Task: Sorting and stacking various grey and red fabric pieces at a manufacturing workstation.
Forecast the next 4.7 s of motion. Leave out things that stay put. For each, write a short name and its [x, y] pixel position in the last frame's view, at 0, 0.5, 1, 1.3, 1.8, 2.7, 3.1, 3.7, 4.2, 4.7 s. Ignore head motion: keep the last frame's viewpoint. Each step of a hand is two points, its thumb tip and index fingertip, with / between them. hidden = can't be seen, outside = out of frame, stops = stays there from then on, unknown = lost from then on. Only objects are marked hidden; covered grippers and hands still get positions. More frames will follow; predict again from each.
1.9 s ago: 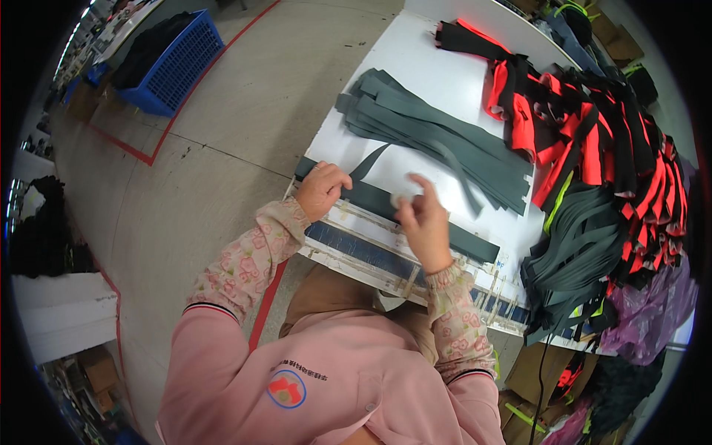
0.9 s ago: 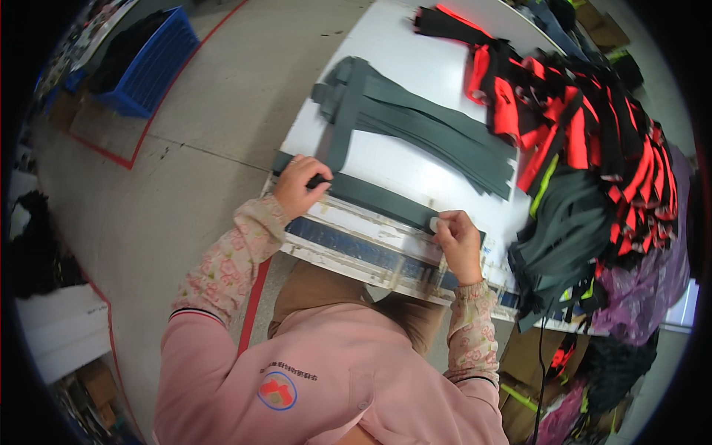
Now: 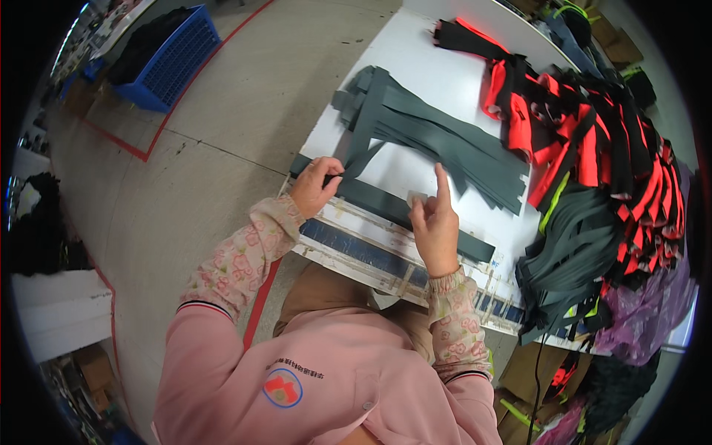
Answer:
white tailor's chalk: [416, 199] [349, 199] [444, 239] [440, 242] [432, 211] [396, 214] [443, 243] [403, 259] [352, 200] [420, 222]
stack of grey fabric strips: [384, 205] [400, 212] [389, 208] [394, 208] [387, 206] [382, 203] [391, 208] [392, 206] [406, 214] [387, 206]
left hand: [339, 178]/[339, 174] [341, 191]/[344, 182] [341, 196]/[341, 183] [342, 197]/[342, 182] [338, 180]/[340, 175] [344, 192]/[346, 182] [340, 199]/[341, 182] [342, 190]/[344, 181] [340, 183]/[339, 175] [342, 188]/[352, 182]
right hand: [410, 206]/[419, 183] [356, 197]/[358, 192] [451, 238]/[451, 235] [446, 242]/[448, 239] [422, 215]/[434, 187] [406, 209]/[405, 207] [451, 242]/[451, 240] [410, 254]/[405, 237] [356, 198]/[359, 195] [429, 218]/[427, 217]

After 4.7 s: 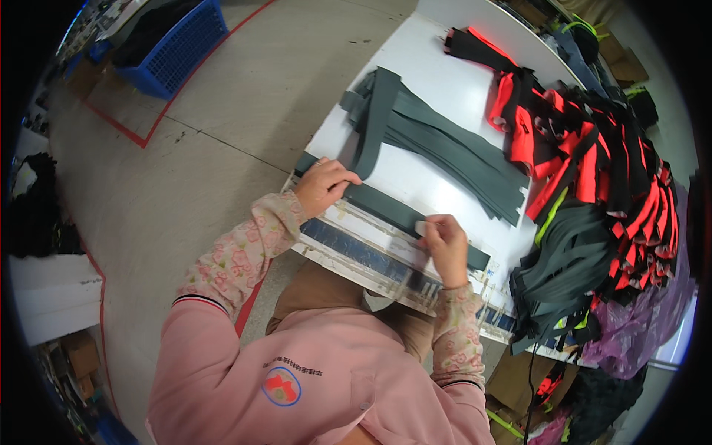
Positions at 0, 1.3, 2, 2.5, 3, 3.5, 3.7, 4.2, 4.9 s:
white tailor's chalk: [421, 227] [361, 202] [433, 231] [437, 249] [438, 212] [354, 199] [357, 206] [438, 247] [435, 221]
stack of grey fabric strips: [389, 209] [413, 222] [389, 209] [395, 213] [390, 211] [406, 219] [412, 223] [393, 213] [389, 210]
right hand: [430, 224]/[428, 223] [368, 200]/[369, 197] [440, 226]/[439, 226] [446, 247]/[447, 246] [444, 213]/[465, 190] [360, 195]/[363, 192] [363, 202]/[364, 201] [446, 246]/[447, 244] [432, 224]/[445, 200]

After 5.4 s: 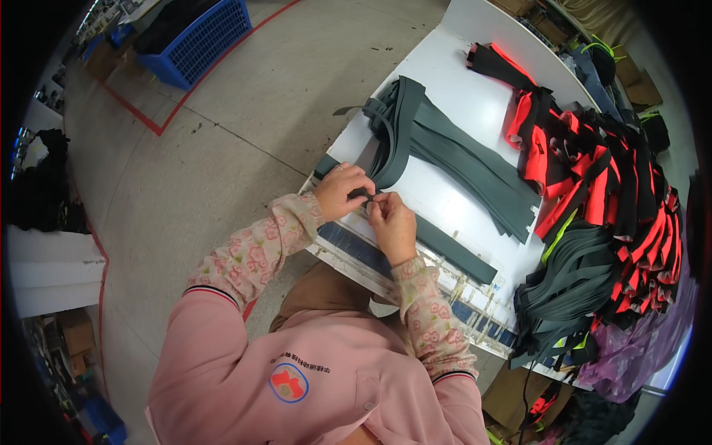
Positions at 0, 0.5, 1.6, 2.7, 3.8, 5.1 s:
white tailor's chalk: [369, 207] [446, 248] [390, 215] [448, 260] [374, 208] [448, 257]
stack of grey fabric strips: [419, 229] [404, 220] [435, 241] [407, 223] [422, 229] [406, 221]
right hand: [376, 204]/[379, 202] [452, 243]/[451, 242] [395, 214]/[397, 207] [455, 258]/[455, 258] [379, 204]/[382, 203] [456, 254]/[455, 251]

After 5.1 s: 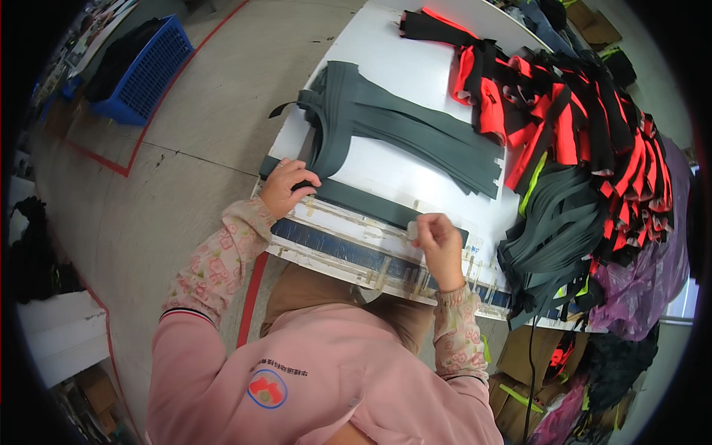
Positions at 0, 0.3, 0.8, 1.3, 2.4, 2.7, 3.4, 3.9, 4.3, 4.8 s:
white tailor's chalk: [413, 229] [374, 249] [402, 179] [324, 199] [414, 236] [387, 248] [324, 198] [357, 208] [416, 232] [413, 229]
stack of grey fabric strips: [362, 202] [361, 200] [356, 201] [377, 208] [365, 204] [361, 199] [374, 207] [348, 195] [363, 203] [362, 202]
right hand: [420, 225]/[419, 222] [379, 245]/[376, 235] [407, 177]/[422, 150] [328, 194]/[331, 193] [424, 229]/[426, 227] [393, 242]/[389, 232] [326, 195]/[330, 194] [364, 198]/[364, 200] [422, 227]/[423, 227] [420, 223]/[418, 223]

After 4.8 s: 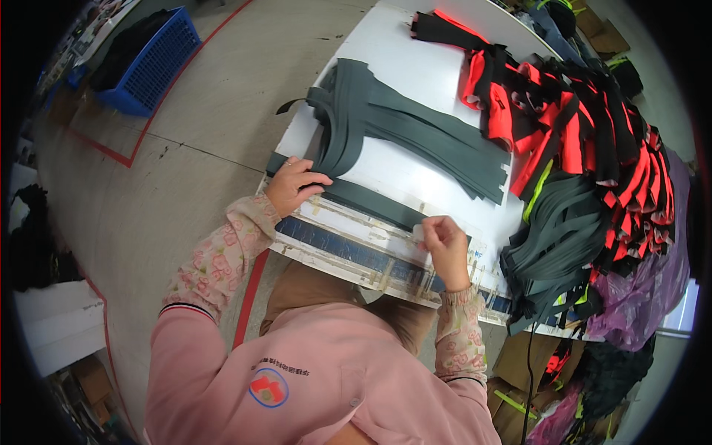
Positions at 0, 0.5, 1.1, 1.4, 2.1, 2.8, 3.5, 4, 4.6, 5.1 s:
white tailor's chalk: [418, 231] [336, 199] [395, 214] [420, 236] [402, 227] [328, 198] [420, 235] [393, 245] [329, 197] [424, 227]
stack of grey fabric strips: [368, 202] [391, 213] [365, 201] [370, 204] [368, 200] [380, 207] [371, 203] [367, 197] [379, 207] [369, 204]
right hand: [426, 225]/[423, 226] [342, 195]/[344, 191] [402, 207]/[402, 209] [427, 231]/[428, 231] [407, 221]/[411, 200] [333, 194]/[336, 191] [427, 231]/[430, 231] [392, 244]/[388, 231] [333, 194]/[335, 191] [431, 221]/[430, 222]

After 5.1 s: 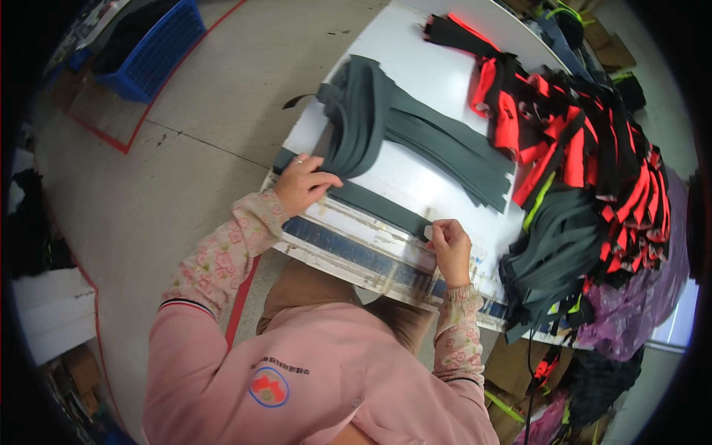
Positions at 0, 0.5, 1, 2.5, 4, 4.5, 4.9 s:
white tailor's chalk: [428, 231] [421, 242] [424, 201] [423, 240] [335, 196] [427, 232] [422, 238]
right hand: [436, 226]/[434, 227] [430, 236]/[431, 234] [429, 201]/[449, 175] [429, 235]/[431, 235] [340, 191]/[344, 191] [435, 226]/[434, 228] [429, 235]/[430, 235]

